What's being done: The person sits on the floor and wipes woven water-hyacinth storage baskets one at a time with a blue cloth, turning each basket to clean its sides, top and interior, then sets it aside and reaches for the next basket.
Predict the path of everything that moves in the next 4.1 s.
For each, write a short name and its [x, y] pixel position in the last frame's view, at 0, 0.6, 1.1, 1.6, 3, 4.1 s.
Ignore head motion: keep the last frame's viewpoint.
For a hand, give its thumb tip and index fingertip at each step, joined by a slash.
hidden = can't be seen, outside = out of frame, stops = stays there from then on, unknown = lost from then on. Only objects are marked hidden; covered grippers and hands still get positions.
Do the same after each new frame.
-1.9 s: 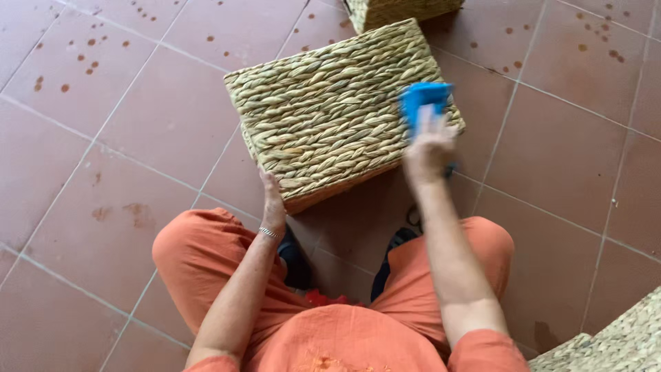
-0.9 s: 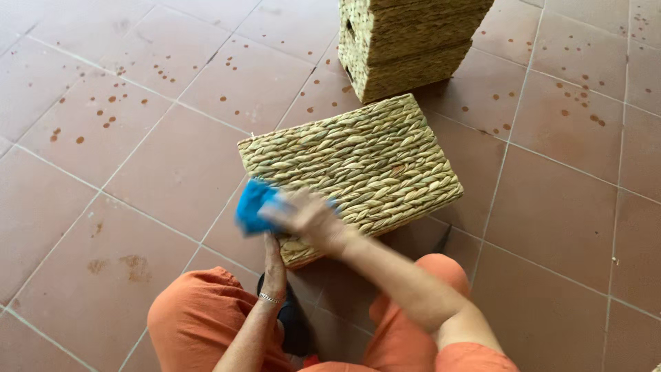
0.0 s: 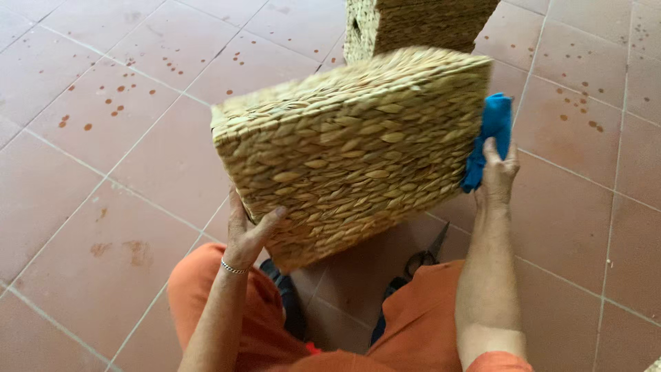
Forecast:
blue cloth: [492, 134] [500, 118] [261, 222] [380, 139] [424, 117] [346, 159]
woven water-hyacinth basket: [351, 155] [353, 169] [356, 158] [352, 167] [364, 179] [352, 163]
left hand: [278, 213]/[252, 179] [304, 236]/[254, 198] [298, 238]/[277, 209] [297, 237]/[275, 212] [309, 253]/[270, 221] [297, 237]/[258, 205]
right hand: [488, 140]/[493, 128] [484, 148]/[505, 128] [281, 244]/[260, 228] [388, 177]/[376, 156] [416, 147]/[425, 120] [366, 178]/[353, 158]

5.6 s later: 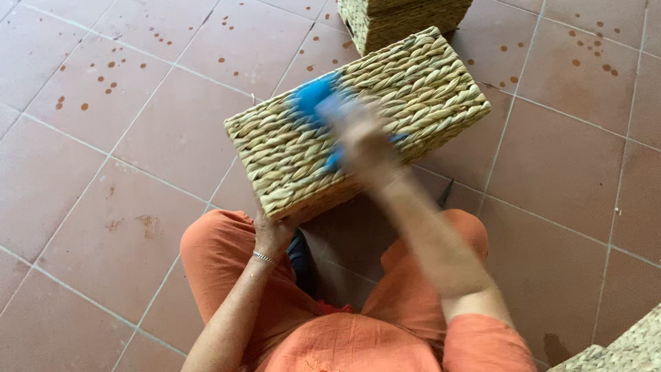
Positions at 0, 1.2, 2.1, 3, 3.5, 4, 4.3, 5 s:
blue cloth: [315, 105] [471, 122] hidden [405, 248] [349, 268] [331, 242] [422, 170] [423, 148]
woven water-hyacinth basket: [356, 126] [342, 136] [496, 156] [426, 185] [372, 204] [394, 219] [376, 234] [379, 234]
left hand: [302, 208]/[291, 190] [243, 182]/[234, 159] [384, 215]/[384, 183] [314, 227]/[338, 227] [273, 178]/[287, 165] [322, 193]/[323, 205] [316, 209]/[319, 221] [309, 225]/[317, 229]
right hand: [342, 117]/[326, 104] [483, 112]/[475, 106] [654, 237]/outside [403, 264]/[423, 230] [364, 286]/[361, 251] [352, 269]/[343, 242] [420, 210]/[415, 187] [416, 176]/[420, 151]

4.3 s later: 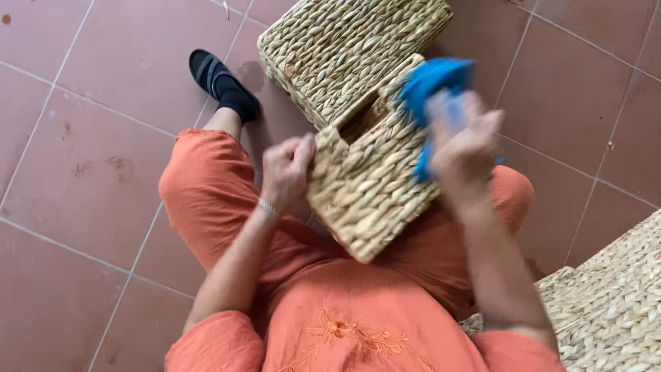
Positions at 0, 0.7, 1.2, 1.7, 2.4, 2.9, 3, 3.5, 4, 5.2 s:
blue cloth: [434, 91] [437, 64] [407, 101] [325, 237] [438, 146] [432, 151] [432, 149] [440, 146] [450, 141] [519, 146]
woven water-hyacinth basket: [377, 165] [378, 166] [374, 171] [379, 158] [355, 195] [346, 202] [345, 200] [352, 202] [353, 198] [409, 208]
woven water-hyacinth basket: [349, 50] [349, 50] [349, 50] [349, 50] [349, 50] [349, 50] [349, 50] [349, 50] [349, 50] [363, 43]
left hand: [311, 139]/[314, 153] [303, 158]/[311, 162] [297, 160]/[306, 172] [292, 166]/[297, 161] [362, 165]/[377, 148] [351, 173]/[367, 156] [355, 168]/[366, 157] [371, 149]/[375, 88] [384, 143]/[385, 89] [284, 82]/[314, 90]
right hand: [427, 138]/[425, 111] [425, 99]/[433, 68] [413, 139]/[414, 108] [366, 253]/[349, 235] [421, 162]/[450, 129] [417, 171]/[445, 137] [417, 169]/[445, 135] [426, 163]/[452, 132] [439, 160]/[462, 130] [515, 170]/[529, 141]

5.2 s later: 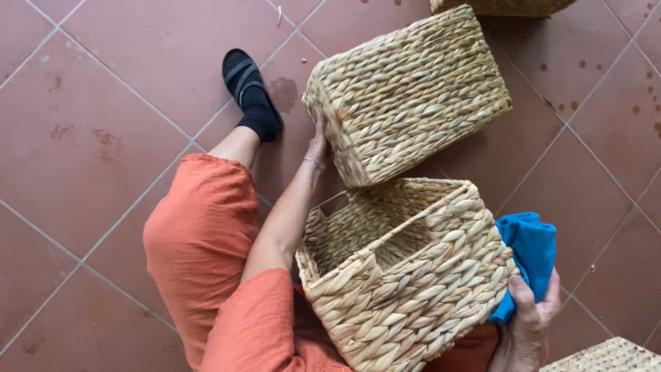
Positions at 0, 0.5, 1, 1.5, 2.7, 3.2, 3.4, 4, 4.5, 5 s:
blue cloth: [527, 256] [510, 244] [502, 224] [506, 211] [410, 245] [491, 174] [355, 274] [403, 237] [477, 213] [469, 220]
woven water-hyacinth basket: [403, 274] [389, 260] [386, 239] [392, 225] [399, 234] [397, 232] [415, 225] [407, 235] [395, 245] [379, 254]
woven water-hyacinth basket: [408, 95] [406, 52] outside [1, 54] [56, 212] stops
left hand: [319, 105]/[342, 118] [367, 47]/[365, 64] outside outside [341, 194]/[349, 190] [340, 207]/[345, 212] [336, 201]/[343, 209] [334, 206]/[341, 212] [342, 214]/[345, 222] [373, 225]/[371, 224]
right hand: [518, 280]/[536, 253] [499, 261]/[520, 237] [491, 234]/[510, 210] [495, 219]/[514, 197] [395, 280]/[402, 254] [466, 197]/[499, 171] [378, 294]/[367, 271] [407, 266]/[405, 243] [462, 240]/[485, 216] [445, 247]/[471, 229]

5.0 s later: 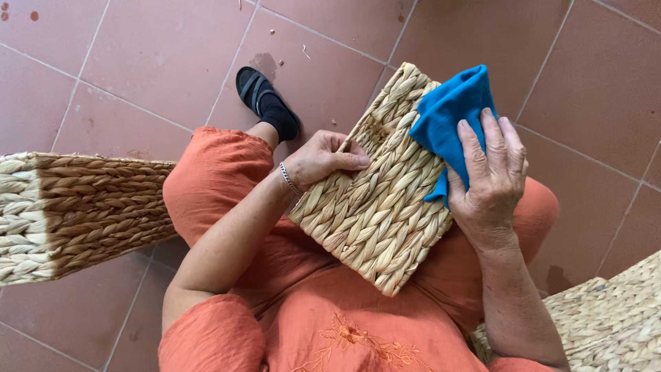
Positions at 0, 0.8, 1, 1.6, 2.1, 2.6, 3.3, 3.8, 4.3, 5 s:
blue cloth: [452, 116] [451, 119] [452, 118] [436, 136] [392, 89] stops
woven water-hyacinth basket: [377, 186] [375, 184] [374, 184] [388, 188] [369, 197] [349, 158] [376, 136] [381, 126] [380, 119] [374, 131]
black-handled scissors: hidden hidden hidden [485, 114] [485, 114] [452, 153] [557, 100] [398, 200] [383, 190] [547, 112]
left hand: [364, 159]/[364, 161] [357, 152]/[358, 156] [339, 139]/[338, 126] [350, 174]/[346, 167] [314, 179]/[310, 179] [288, 155]/[290, 154] [323, 134]/[320, 133] [333, 125]/[328, 122] [337, 126]/[331, 125] [297, 110]/[298, 101]
right hand: [444, 158]/[461, 126] [443, 158]/[460, 126] [444, 158]/[461, 126] [418, 176]/[439, 134] [556, 133]/[550, 127] [435, 164]/[451, 161] [606, 112]/[557, 96] [476, 199]/[401, 211] [453, 183]/[385, 205] [546, 110]/[539, 111]

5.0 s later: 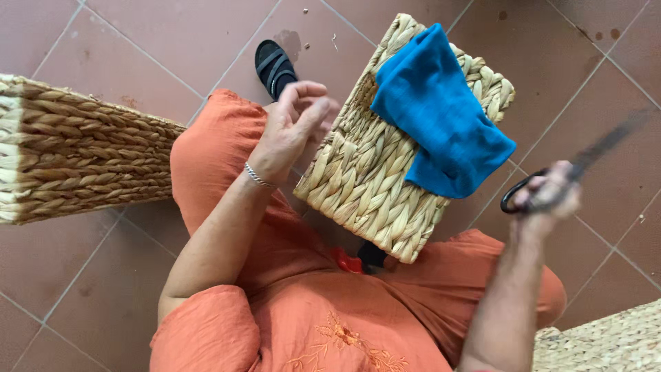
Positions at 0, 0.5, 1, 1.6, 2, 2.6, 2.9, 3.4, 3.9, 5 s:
blue cloth: [439, 114] [439, 114] [439, 114] [431, 76] [367, 181] [392, 140] [401, 162] [394, 189] [453, 152] [384, 237]
woven water-hyacinth basket: [398, 150] [395, 155] [398, 147] [403, 148] [412, 129] [408, 143] [411, 137] [411, 137] [401, 141] [416, 129]
black-handled scissors: [568, 174] [466, 197] [517, 200] stops
left hand: [325, 108]/[327, 98] [334, 161]/[345, 144] [332, 132]/[354, 134] [344, 134]/[358, 133] [338, 132]/[354, 135] [339, 130]/[355, 129] [343, 133]/[360, 126] [338, 132]/[356, 127] [335, 127]/[356, 127] [341, 134]/[356, 136]
right hand: [561, 168]/[552, 166] [453, 186]/[462, 191] [447, 145]/[496, 91] [438, 111]/[453, 73] [388, 203]/[395, 173] [415, 167]/[417, 137] [439, 175]/[436, 147] [414, 209]/[420, 177] [479, 138]/[491, 110] [419, 244]/[404, 219]

